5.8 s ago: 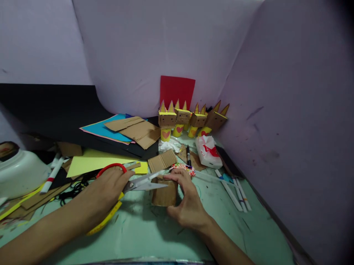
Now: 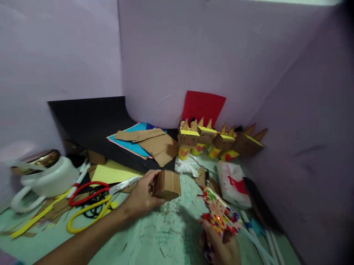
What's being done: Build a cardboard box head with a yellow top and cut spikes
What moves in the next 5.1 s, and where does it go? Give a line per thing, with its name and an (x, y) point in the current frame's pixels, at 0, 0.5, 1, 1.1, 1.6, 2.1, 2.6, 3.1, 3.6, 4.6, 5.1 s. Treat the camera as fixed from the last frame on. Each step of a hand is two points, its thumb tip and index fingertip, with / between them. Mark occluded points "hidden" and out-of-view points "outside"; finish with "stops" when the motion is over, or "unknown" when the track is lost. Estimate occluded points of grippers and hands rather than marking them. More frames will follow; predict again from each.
small cardboard box: (167, 185) (174, 202) (172, 199) (172, 201) (173, 198) (174, 200) (174, 200) (174, 197) (175, 198) (179, 210) (173, 201)
floral patterned glue gun: (220, 211) (217, 217) (212, 213) (213, 216) (210, 225) (207, 224) (207, 223) (220, 220) (231, 218) (221, 215) (217, 211)
left hand: (165, 200)/(163, 173) (168, 210)/(172, 185) (158, 203)/(168, 184) (157, 204)/(169, 185) (158, 202)/(172, 184) (159, 203)/(175, 187) (159, 203)/(176, 188) (165, 202)/(171, 184) (173, 214)/(168, 183) (178, 224)/(178, 192) (174, 209)/(169, 189)
right hand: (205, 218)/(199, 218) (205, 228)/(199, 219) (211, 227)/(198, 223) (211, 230)/(198, 229) (202, 240)/(192, 233) (201, 241)/(193, 236) (200, 239)/(195, 239) (210, 234)/(203, 234) (214, 227)/(216, 231) (205, 226)/(210, 229) (213, 231)/(205, 215)

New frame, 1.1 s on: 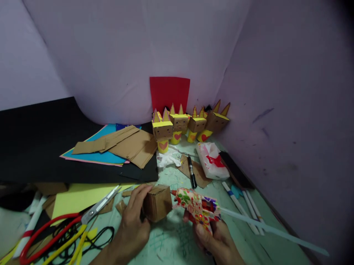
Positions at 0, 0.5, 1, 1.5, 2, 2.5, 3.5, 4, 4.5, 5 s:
small cardboard box: (158, 203) (158, 201) (159, 203) (159, 203) (158, 198) (161, 199) (164, 213) (157, 205) (155, 199) (156, 199)
floral patterned glue gun: (197, 205) (194, 211) (192, 212) (192, 211) (203, 203) (212, 197) (204, 197) (200, 196) (192, 208) (192, 208)
left hand: (143, 212)/(151, 188) (143, 211)/(153, 188) (144, 212)/(157, 190) (144, 212)/(157, 191) (151, 208)/(152, 187) (161, 217)/(150, 186) (165, 231)/(161, 194) (159, 215)/(152, 193) (159, 211)/(149, 190) (160, 211)/(147, 190)
right hand: (198, 222)/(187, 222) (191, 236)/(182, 230) (191, 237)/(184, 232) (189, 235)/(186, 234) (198, 226)/(192, 226) (200, 216)/(204, 217) (193, 217)/(198, 217) (199, 222)/(191, 206) (192, 234)/(186, 222) (191, 233)/(183, 226)

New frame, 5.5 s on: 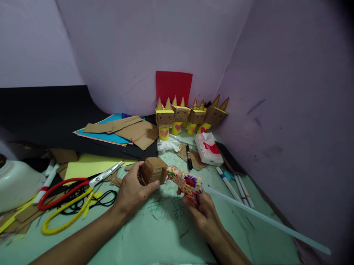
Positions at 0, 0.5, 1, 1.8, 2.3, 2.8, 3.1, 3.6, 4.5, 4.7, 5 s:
small cardboard box: (154, 171) (154, 170) (158, 174) (167, 178) (162, 178) stops
floral patterned glue gun: (185, 181) (189, 179) (186, 165) stops
left hand: (158, 180)/(147, 164) (156, 179)/(147, 164) (154, 184)/(151, 164) (168, 195)/(159, 167) (161, 182)/(160, 169) (161, 185)/(160, 168) stops
right hand: (185, 196)/(177, 194) (186, 193)/(181, 191) (187, 173)/(186, 171) (177, 184)/(172, 164) (165, 184)/(166, 169) (164, 186)/(164, 172) stops

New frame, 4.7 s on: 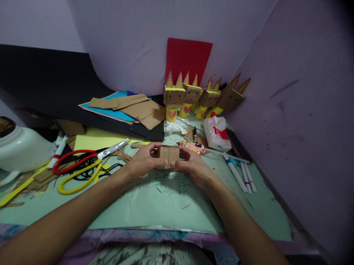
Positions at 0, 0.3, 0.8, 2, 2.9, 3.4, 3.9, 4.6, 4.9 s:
left hand: (170, 163)/(166, 146) (170, 163)/(166, 146) (170, 163)/(166, 147) (163, 171)/(172, 151) (164, 170)/(171, 150) (165, 171)/(172, 150) (166, 174)/(174, 152) (168, 166)/(169, 153) (168, 165)/(170, 153)
right hand: (171, 165)/(170, 150) (171, 164)/(170, 149) (171, 165)/(170, 149) (172, 176)/(169, 146) (173, 175)/(168, 147) (173, 175)/(169, 147) (170, 176)/(170, 148) (171, 165)/(173, 149) (171, 164)/(174, 147)

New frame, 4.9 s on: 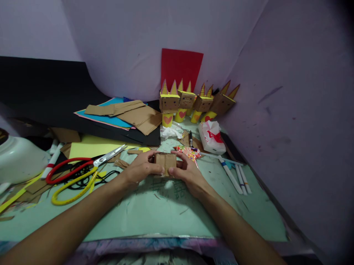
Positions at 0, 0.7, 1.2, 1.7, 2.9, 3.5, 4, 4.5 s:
scissors with red and yellow handles: (99, 162) (99, 162) (99, 162) (99, 162) (99, 162) (120, 162) (140, 162) (142, 164)
small cardboard box: (165, 164) (167, 164) (168, 165) (169, 166) (174, 162) (173, 163) (171, 169) (169, 172)
left hand: (165, 171)/(167, 158) (166, 172)/(165, 153) (169, 171)/(169, 155) (169, 172)/(171, 156) (78, 171)/(87, 156) unknown
right hand: (168, 170)/(171, 153) (169, 172)/(169, 151) (171, 167)/(171, 153) (171, 169)/(171, 155) (176, 162)/(174, 151) (176, 164)/(176, 152) (172, 171)/(172, 158) (170, 175)/(169, 160)

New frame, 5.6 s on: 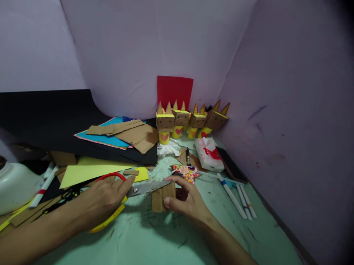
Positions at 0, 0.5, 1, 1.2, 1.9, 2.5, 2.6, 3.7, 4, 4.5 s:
small cardboard box: (164, 197) (166, 192) (171, 184) (174, 182) (162, 185) (163, 191) (164, 192) (158, 187) (152, 177) (162, 186)
right hand: (164, 202)/(164, 182) (167, 196)/(167, 180) (180, 186)/(175, 169) (183, 184)/(175, 170) (171, 174)/(159, 175) (165, 192)/(165, 174) (164, 190)/(163, 177) (193, 174)/(192, 189) (176, 185)/(176, 177) (165, 189)/(166, 169)

